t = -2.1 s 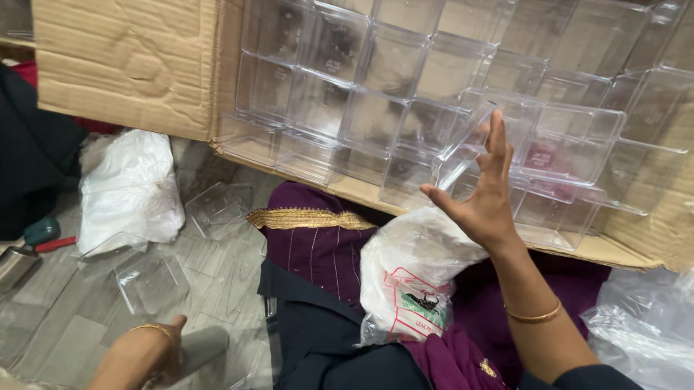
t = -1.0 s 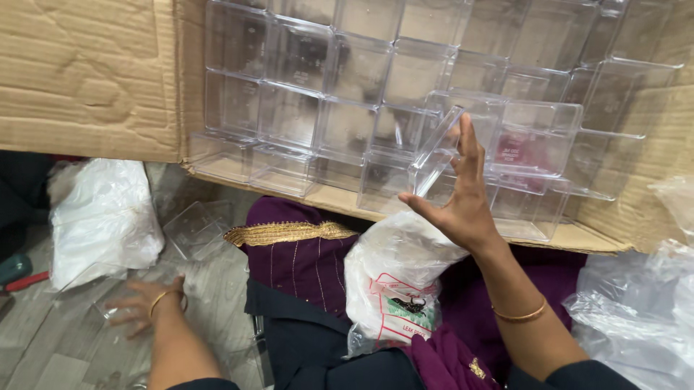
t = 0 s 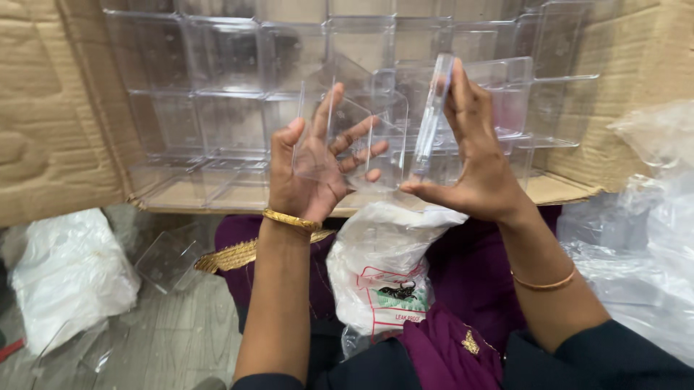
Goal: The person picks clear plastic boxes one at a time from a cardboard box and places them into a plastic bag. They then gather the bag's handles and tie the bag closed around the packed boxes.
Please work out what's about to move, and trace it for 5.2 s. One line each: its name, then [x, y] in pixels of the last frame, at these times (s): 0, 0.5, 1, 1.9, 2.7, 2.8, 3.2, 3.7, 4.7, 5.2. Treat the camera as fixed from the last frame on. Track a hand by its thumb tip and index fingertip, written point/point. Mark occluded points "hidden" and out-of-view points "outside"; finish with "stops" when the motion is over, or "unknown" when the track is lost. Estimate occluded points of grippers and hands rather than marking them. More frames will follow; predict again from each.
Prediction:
clear plastic box: [434, 121] [512, 124] [559, 114] [622, 122] [588, 141] [583, 131] [596, 110] [625, 102] [520, 64] [546, 75]
clear plastic box piece: [349, 132] [414, 126] [442, 126] [317, 250] [126, 383] [126, 383] hidden hidden hidden hidden
clear plastic box piece: hidden hidden hidden hidden hidden hidden hidden hidden [459, 111] [475, 84]
left hand: [296, 120]/[339, 84] [378, 117]/[406, 90] [414, 106]/[435, 85] [299, 245]/[331, 180] [212, 269]/[178, 250] [213, 264]/[180, 245] [282, 375]/[273, 368] [292, 368]/[283, 366] [436, 43]/[442, 48] [457, 45]/[459, 42]
right hand: [400, 194]/[458, 65] [475, 193]/[555, 58] [525, 184]/[606, 53] [576, 198]/[665, 54] [551, 226]/[607, 89] [546, 215]/[606, 81] [564, 190]/[644, 52] [598, 175]/[687, 37] [501, 136]/outside [516, 160]/outside

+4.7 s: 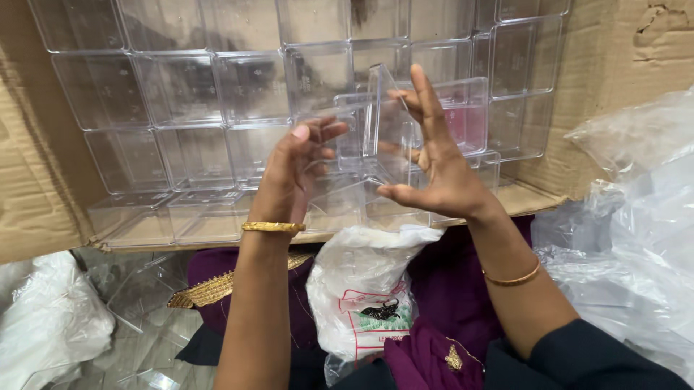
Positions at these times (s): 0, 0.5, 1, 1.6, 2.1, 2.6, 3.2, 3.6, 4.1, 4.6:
clear plastic box: [390, 130] [405, 142] [419, 150] [441, 135] [476, 191] stops
clear plastic box piece: [342, 173] [354, 149] [374, 153] [262, 240] [256, 251] hidden hidden hidden hidden hidden
printed pack of plastic bags: [362, 295] [362, 295] [362, 295] [362, 295] [362, 295] [362, 295] [370, 300] [379, 293] [376, 297] [377, 300]
left hand: [301, 126]/[329, 116] [321, 126]/[345, 109] [341, 127]/[367, 118] [308, 203]/[290, 171] [240, 235]/[245, 190] [247, 291]/[249, 269] [433, 270]/[453, 232] [438, 257]/[450, 221] [419, 235]/[444, 205] [419, 240]/[454, 205]
right hand: [379, 194]/[416, 71] [393, 214]/[426, 92] [415, 221]/[450, 107] [433, 206]/[478, 86] [455, 208]/[447, 189] [440, 248]/[443, 236] [452, 251]/[455, 244] [479, 231]/[481, 220] [452, 241]/[454, 227] [453, 256]/[456, 243]

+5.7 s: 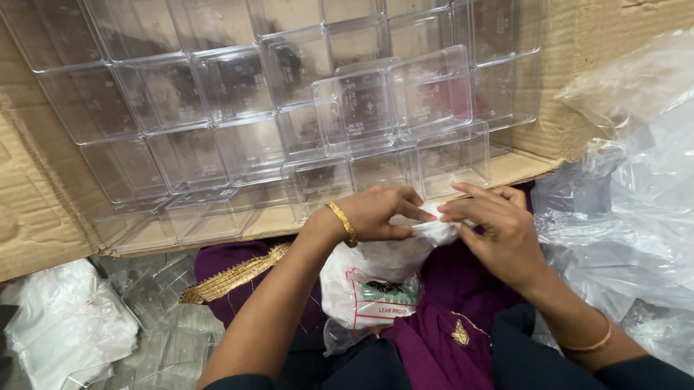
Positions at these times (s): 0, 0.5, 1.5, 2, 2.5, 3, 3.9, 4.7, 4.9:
printed pack of plastic bags: [374, 280] [383, 282] [411, 295] stops
bunch of thin plastic bags: hidden hidden [480, 143] [431, 176] [429, 217] [396, 232] [426, 217] [431, 194] [426, 191]
left hand: [410, 237]/[429, 218] [426, 242]/[436, 210] [451, 115]/[445, 79] [399, 141]/[414, 132] [424, 149]/[417, 139] [326, 183]/[348, 187] [426, 135]/[424, 112] [433, 120]/[408, 41] [422, 120]/[412, 50]
right hand: [458, 224]/[447, 218] [465, 225]/[460, 211] outside [486, 55]/[451, 9] [463, 156]/[450, 154] [514, 128]/[501, 116] [443, 156]/[455, 132] [463, 148]/[464, 130] [459, 145]/[456, 125]

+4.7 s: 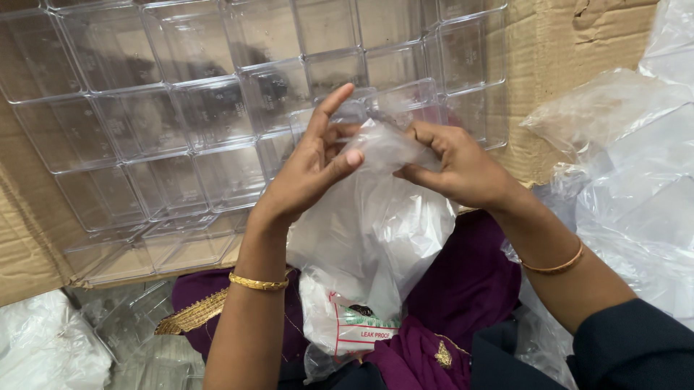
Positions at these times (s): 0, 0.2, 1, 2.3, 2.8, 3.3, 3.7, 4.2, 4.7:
bunch of thin plastic bags: [371, 217] [367, 214] [366, 204] [369, 206] [367, 208] [375, 213] [353, 207] [350, 194] [318, 215]
translucent plastic bag: hidden hidden hidden hidden hidden hidden [446, 167] [425, 141] [375, 168]
left hand: [362, 156]/[347, 88] [356, 155]/[349, 96] [350, 137]/[336, 82] [343, 110]/[351, 111] [339, 113]/[352, 114] [331, 113]/[348, 137] [349, 111]/[338, 103] [324, 87]/[338, 86] [273, 107]/[281, 108]
right hand: [399, 176]/[400, 160] [397, 174]/[394, 156] [396, 161]/[394, 161] [401, 133]/[385, 131] [400, 132]/[394, 128] [423, 124]/[416, 144] [433, 65]/[426, 64] [425, 59]/[415, 49] [328, 112]/[332, 97]

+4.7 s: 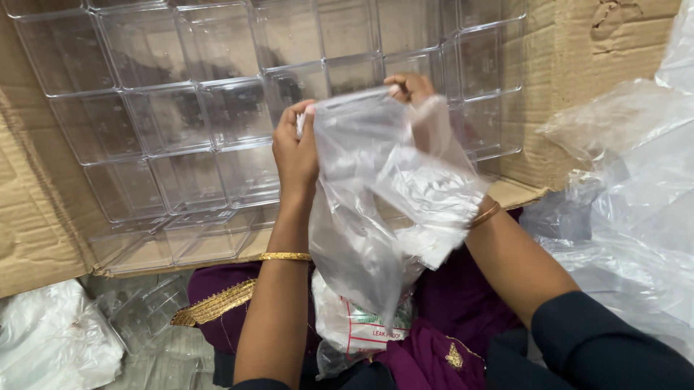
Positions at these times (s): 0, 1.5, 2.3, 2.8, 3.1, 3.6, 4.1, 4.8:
bunch of thin plastic bags: [358, 222] [362, 233] [363, 241] [359, 225] [364, 232] [352, 220] [348, 215] [336, 200]
translucent plastic bag: [423, 173] hidden hidden hidden [381, 177] [368, 161] [402, 148] [424, 215]
left hand: [313, 104]/[320, 106] [358, 137]/[361, 131] [328, 128]/[336, 142] [330, 116]/[336, 145] [322, 129]/[319, 145] [316, 97]/[318, 100] [358, 84]/[359, 90] [397, 95]/[391, 113]
right hand: [380, 109]/[382, 94] [389, 154]/[384, 147] [410, 149]/[412, 160] [386, 149]/[379, 137] [475, 132]/[463, 137] [400, 91]/[390, 82] [439, 70]/[438, 70] [441, 133]/[407, 140]

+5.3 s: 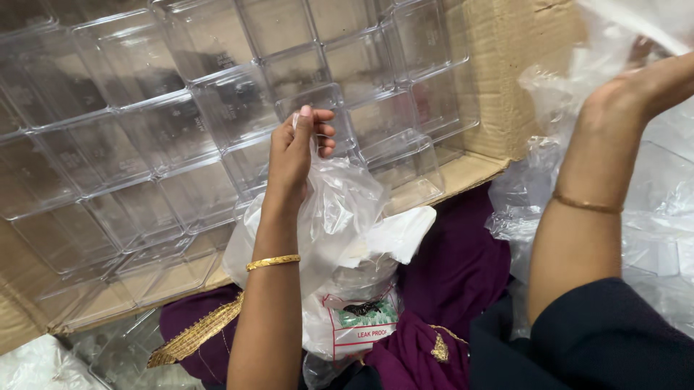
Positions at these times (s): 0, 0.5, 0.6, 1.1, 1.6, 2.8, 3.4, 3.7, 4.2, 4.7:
bunch of thin plastic bags: [320, 222] [326, 213] [324, 206] [334, 202] [336, 198] [306, 207] [279, 208] [255, 191] [343, 210] [346, 210]
translucent plastic bag: hidden hidden hidden hidden hidden [325, 155] [302, 161] [323, 200] outside [642, 10]
left hand: [305, 108]/[328, 116] [282, 104]/[314, 116] [278, 103]/[311, 116] [315, 122]/[308, 115] [316, 115]/[322, 132] [237, 78]/[250, 85] [216, 78]/[222, 85] [292, 73]/[290, 79] [343, 113]/[340, 109] [341, 114]/[342, 111]
right hand: outside/[691, 21] [343, 149]/[351, 92] [327, 158]/[329, 127] [355, 132]/[355, 126] [362, 116]/[352, 114] [339, 55]/[328, 49] [305, 53]/[290, 61] [312, 131]/[295, 138] outside [513, 75]/[527, 44]

